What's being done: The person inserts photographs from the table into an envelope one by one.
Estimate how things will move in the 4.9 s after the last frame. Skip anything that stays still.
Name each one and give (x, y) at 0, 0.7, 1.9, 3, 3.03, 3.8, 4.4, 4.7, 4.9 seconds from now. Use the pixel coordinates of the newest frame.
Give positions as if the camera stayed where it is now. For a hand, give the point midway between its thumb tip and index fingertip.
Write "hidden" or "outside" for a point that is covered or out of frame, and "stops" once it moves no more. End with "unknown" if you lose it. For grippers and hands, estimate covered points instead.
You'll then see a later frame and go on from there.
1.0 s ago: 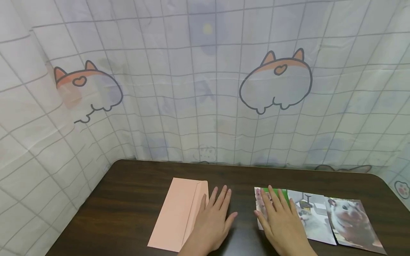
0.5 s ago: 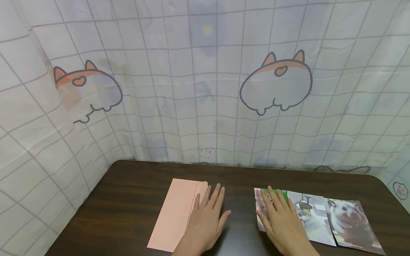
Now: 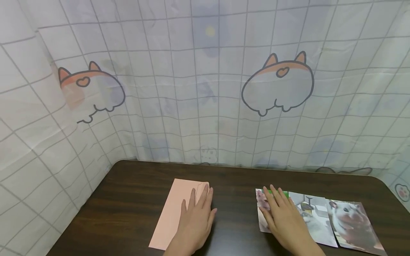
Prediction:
pink envelope: (179, 216) (179, 216) (179, 216) (179, 216) (179, 216) (184, 215) (186, 213) stops
left hand: (214, 196) (207, 200) (193, 206) (190, 208) (190, 208) (190, 207) (191, 205) stops
right hand: (259, 195) (264, 193) (272, 188) (277, 187) (277, 187) (281, 191) stops

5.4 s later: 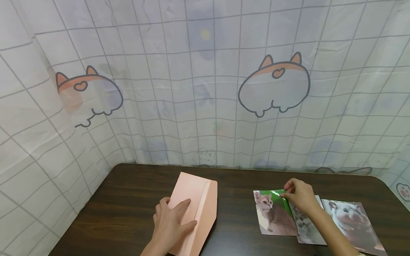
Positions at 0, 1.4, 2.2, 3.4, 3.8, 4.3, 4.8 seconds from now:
pink envelope: (190, 213) (196, 208) (200, 200) (209, 199) (213, 199) (217, 199) (220, 200)
tabby cat photo with green background: (275, 213) (273, 211) (269, 208) (257, 206) (257, 206) (254, 207) (252, 208)
left hand: (194, 207) (200, 203) (202, 194) (211, 192) (214, 192) (220, 193) (223, 193)
right hand: (279, 189) (282, 185) (281, 183) (271, 180) (270, 180) (268, 180) (266, 182)

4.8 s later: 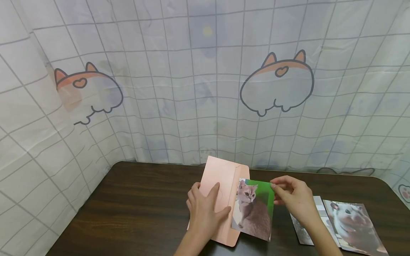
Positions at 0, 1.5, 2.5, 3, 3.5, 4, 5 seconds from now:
pink envelope: (220, 200) (225, 199) (228, 200) (231, 202) (234, 203) (235, 203) (240, 205)
left hand: (223, 193) (226, 193) (230, 193) (232, 195) (233, 196) (235, 196) (239, 198)
right hand: (267, 182) (265, 183) (261, 184) (258, 185) (258, 185) (258, 184) (255, 183)

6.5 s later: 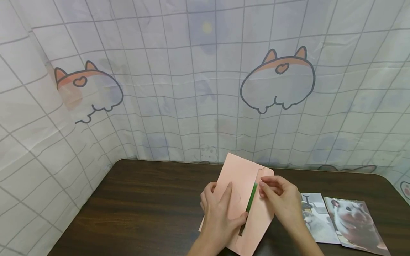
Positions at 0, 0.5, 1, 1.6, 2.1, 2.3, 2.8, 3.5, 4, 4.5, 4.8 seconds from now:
pink envelope: (238, 203) (237, 203) (233, 202) (228, 201) stops
tabby cat photo with green background: (249, 205) (247, 206) (243, 206) (237, 203) stops
left hand: (237, 195) (235, 196) (231, 195) (227, 191) stops
right hand: (257, 178) (270, 175) (278, 173) (283, 175) (291, 175) (294, 175) (302, 176) (310, 179) (313, 181) (314, 186) (314, 189)

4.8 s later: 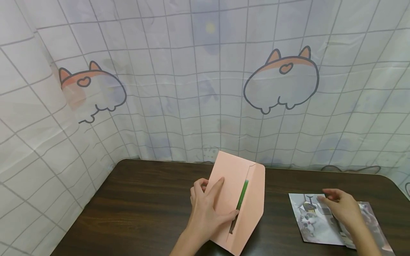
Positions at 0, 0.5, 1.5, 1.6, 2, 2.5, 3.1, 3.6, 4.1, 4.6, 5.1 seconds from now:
gray and white cat photo: (316, 218) (315, 219) (307, 215) (305, 215) (296, 211) (293, 208) (291, 206) (289, 208) (285, 211) (279, 216) (273, 220)
right hand: (317, 189) (317, 193) (316, 187) (315, 187) (311, 186) (310, 186) (310, 184) (308, 185) (304, 186) (296, 188) (287, 191)

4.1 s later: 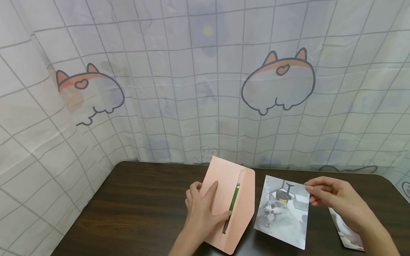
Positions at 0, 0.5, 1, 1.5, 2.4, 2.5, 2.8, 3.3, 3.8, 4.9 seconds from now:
pink envelope: (223, 203) (227, 205) (230, 206) (232, 207) (234, 208) (234, 208) (233, 207) (234, 207) (236, 208) (240, 209)
tabby cat photo with green background: (233, 206) (237, 208) (240, 210) (241, 211) hidden hidden hidden hidden hidden hidden
gray and white cat photo: (283, 211) (277, 216) (271, 221) (267, 225) (261, 226) (260, 225) (258, 222) (256, 218) (255, 215) (253, 216)
left hand: (223, 194) (228, 197) (229, 198) (231, 199) (233, 200) (233, 200) (232, 200) (233, 200) (235, 201) (239, 202)
right hand: (302, 186) (294, 189) (285, 191) (279, 193) (271, 194) (271, 193) (271, 192) (271, 190) (269, 190) (263, 189)

